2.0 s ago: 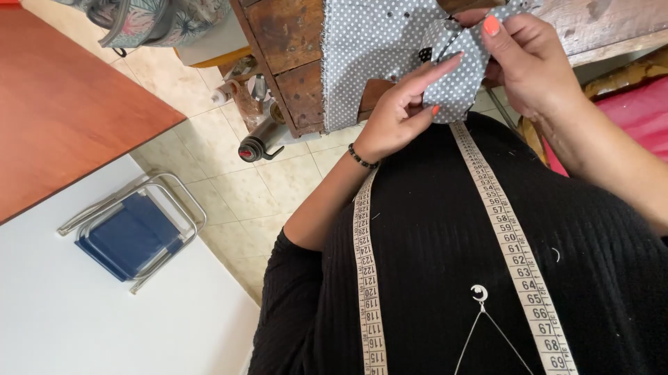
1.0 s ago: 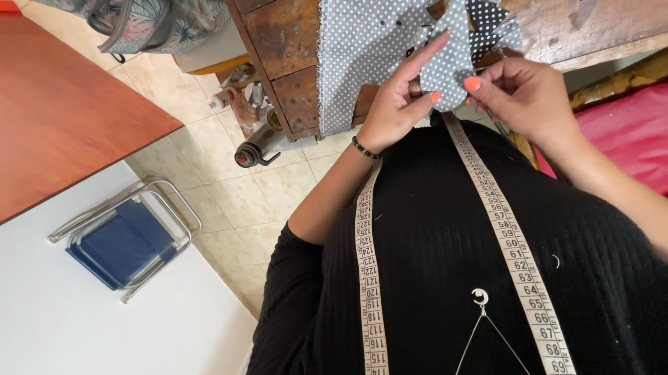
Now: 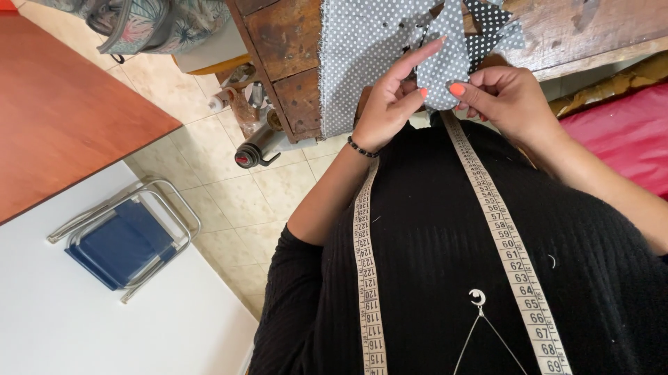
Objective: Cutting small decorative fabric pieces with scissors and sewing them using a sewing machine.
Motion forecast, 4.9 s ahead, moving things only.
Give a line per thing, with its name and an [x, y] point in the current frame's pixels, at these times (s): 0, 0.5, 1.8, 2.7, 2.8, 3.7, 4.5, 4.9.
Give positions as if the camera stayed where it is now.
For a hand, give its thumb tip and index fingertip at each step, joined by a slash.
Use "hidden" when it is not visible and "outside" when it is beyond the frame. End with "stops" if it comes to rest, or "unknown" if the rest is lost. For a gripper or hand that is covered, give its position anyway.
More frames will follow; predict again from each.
grey polka-dot fabric: [402, 44] [400, 41] [395, 39] [396, 39] [396, 40] [392, 39] [408, 35] [405, 30]
left hand: [427, 89]/[437, 45] [422, 86]/[430, 50] [429, 79]/[429, 49] [428, 74]/[432, 51] [427, 74]/[432, 51] [432, 79]/[430, 57] [440, 80]/[449, 40] [445, 78]/[447, 28]
right hand: [453, 90]/[460, 103] [452, 92]/[459, 102] [453, 61]/[469, 58] [446, 61]/[460, 53] [446, 62]/[466, 44] [444, 66]/[468, 37] [454, 97]/[460, 96] [472, 92]/[468, 91]

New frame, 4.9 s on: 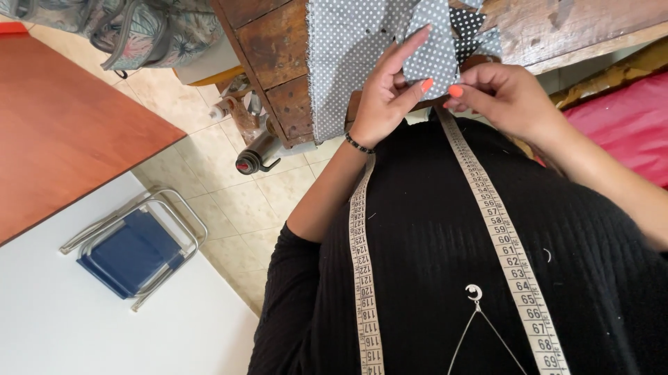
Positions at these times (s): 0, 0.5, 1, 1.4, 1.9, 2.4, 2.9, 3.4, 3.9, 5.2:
grey polka-dot fabric: [388, 37] [391, 38] [391, 41] [382, 38] [379, 41] [379, 41] [382, 46] stops
metal scissors: hidden hidden hidden [473, 110] [476, 90] [481, 93] [489, 99] [484, 96] [483, 100] [475, 95]
left hand: [429, 82]/[427, 33] [436, 89]/[426, 38] [440, 91]/[420, 41] [450, 73]/[415, 21] [455, 73]/[419, 24] [454, 72]/[418, 22] [451, 91]/[436, 35] [449, 97]/[440, 42] [439, 106]/[432, 45] [432, 132]/[441, 68]

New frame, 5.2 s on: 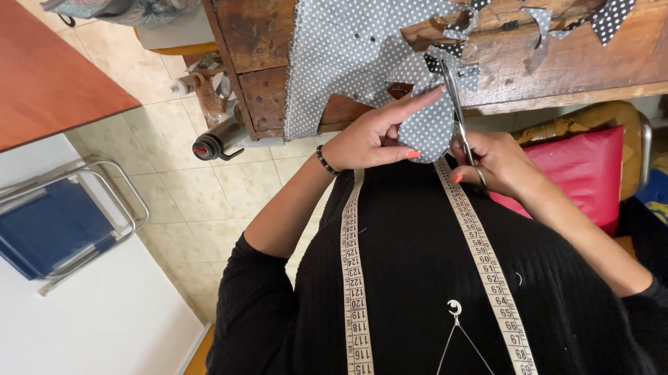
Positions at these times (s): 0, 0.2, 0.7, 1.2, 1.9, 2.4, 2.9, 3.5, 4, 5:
grey polka-dot fabric: [381, 60] [380, 60] [376, 60] [361, 59] [354, 67] [350, 53] [337, 75] [365, 64] [370, 57] [381, 71]
metal scissors: [459, 123] [457, 118] [463, 112] [466, 38] [462, 33] [393, 59] [431, 23] [472, 30] [494, 32] [518, 49]
left hand: [418, 151]/[438, 92] [416, 151]/[436, 92] [411, 151]/[434, 93] [374, 140]/[411, 107] [354, 134]/[372, 126] [331, 114]/[379, 127] [352, 135]/[341, 85] [381, 80]/[363, 40] [390, 87]/[351, 33] [395, 94]/[360, 37]
right hand: [448, 179]/[460, 164] [446, 170]/[459, 158] [450, 161]/[465, 157] [426, 100]/[430, 80] [413, 82]/[421, 78] [386, 127]/[385, 95] [385, 84]/[399, 75] [416, 78]/[434, 67] [426, 95]/[444, 90] [464, 88]/[484, 81]

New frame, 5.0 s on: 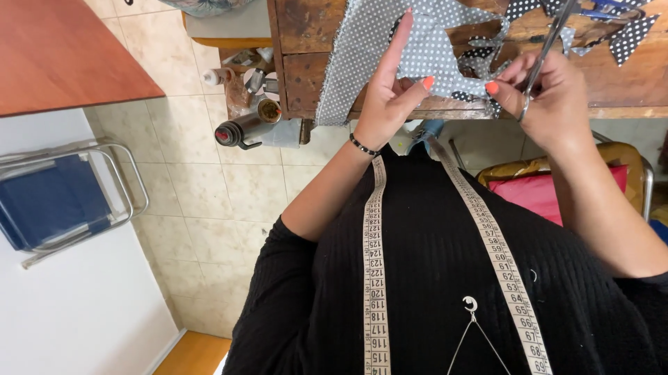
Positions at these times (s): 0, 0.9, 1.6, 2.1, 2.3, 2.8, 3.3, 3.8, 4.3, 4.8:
grey polka-dot fabric: [420, 57] [411, 46] [412, 45] [412, 40] [412, 38] [416, 39] [416, 42] [403, 41] [395, 45] [391, 47]
metal scissors: [545, 50] [473, 125] [452, 104] [455, 102] [457, 103] [464, 100] [468, 99] [471, 101] [473, 103] [478, 108]
left hand: [430, 78]/[408, 20] [424, 72]/[385, 14] [430, 74]/[383, 22] [426, 75]/[385, 16] [428, 73]/[389, 12] [435, 81]/[401, 17] [433, 89]/[411, 24] [427, 111]/[426, 36] [421, 120]/[429, 48] [404, 116]/[429, 60]
right hand: [491, 84]/[512, 77] [481, 173]/[465, 168] [445, 146]/[444, 151] [445, 153]/[455, 149] [444, 156]/[460, 150] [450, 158]/[461, 144] [453, 152]/[468, 143] [464, 167]/[463, 146] [460, 162]/[464, 146] [464, 165]/[477, 152]

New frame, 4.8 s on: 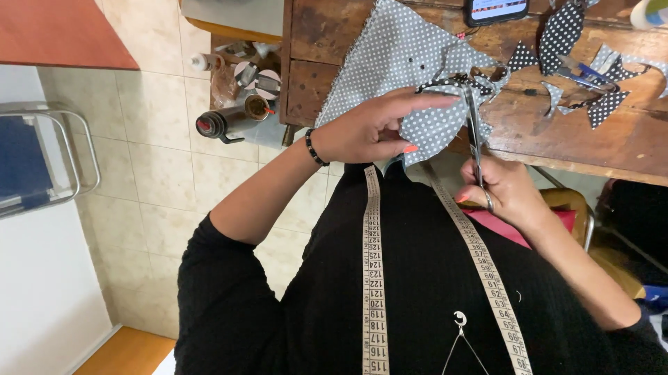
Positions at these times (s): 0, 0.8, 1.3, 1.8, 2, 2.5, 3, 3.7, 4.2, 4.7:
grey polka-dot fabric: [415, 75] [414, 78] [413, 79] [413, 78] [412, 78] [414, 80] [412, 82] [416, 65] [399, 58] [398, 72]
metal scissors: [475, 144] [475, 143] [473, 147] [472, 157] [469, 164] [469, 170] [470, 170] [486, 101] [432, 46] [426, 66]
left hand: [414, 142]/[453, 95] [404, 152]/[452, 116] [402, 164]/[457, 133] [392, 167]/[449, 138] [380, 166]/[445, 143] [379, 173]/[446, 161] [376, 171]/[443, 164] [380, 84]/[358, 16] [357, 58]/[344, 18] [356, 121]/[355, 109]
right hand: [456, 195]/[467, 184] [459, 200]/[468, 185] [460, 207]/[473, 191] [463, 212]/[480, 193] [464, 215]/[484, 198] [474, 227]/[478, 201] [467, 221]/[481, 200] [446, 147]/[446, 131] [395, 86]/[398, 86] [410, 101]/[414, 101]

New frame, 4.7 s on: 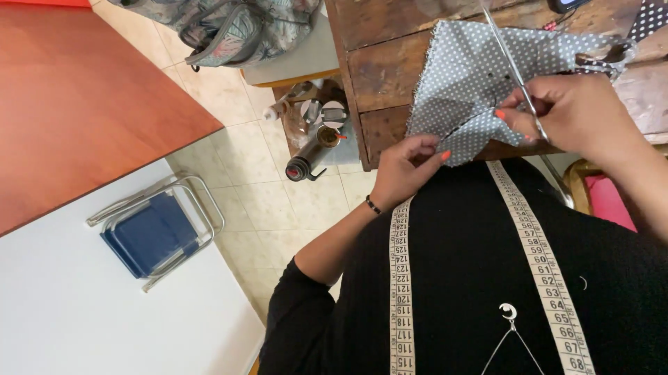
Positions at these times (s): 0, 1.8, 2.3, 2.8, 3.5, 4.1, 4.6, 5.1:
grey polka-dot fabric: [480, 89] [484, 87] [484, 89] [487, 87] [506, 84] [499, 82] [509, 97] [495, 87]
metal scissors: [515, 71] [484, 29] [498, 33] [515, 38] [578, 113] [566, 113] [581, 90] [565, 128]
left hand: [445, 153]/[439, 141] [444, 105]/[445, 88] [444, 102]/[446, 82] [446, 73]/[460, 70] [469, 99]/[465, 70] [447, 65]/[448, 53] [497, 110]/[479, 95] [464, 115]/[453, 105]
right hand: [504, 115]/[508, 112] [468, 32]/[481, 24] unknown

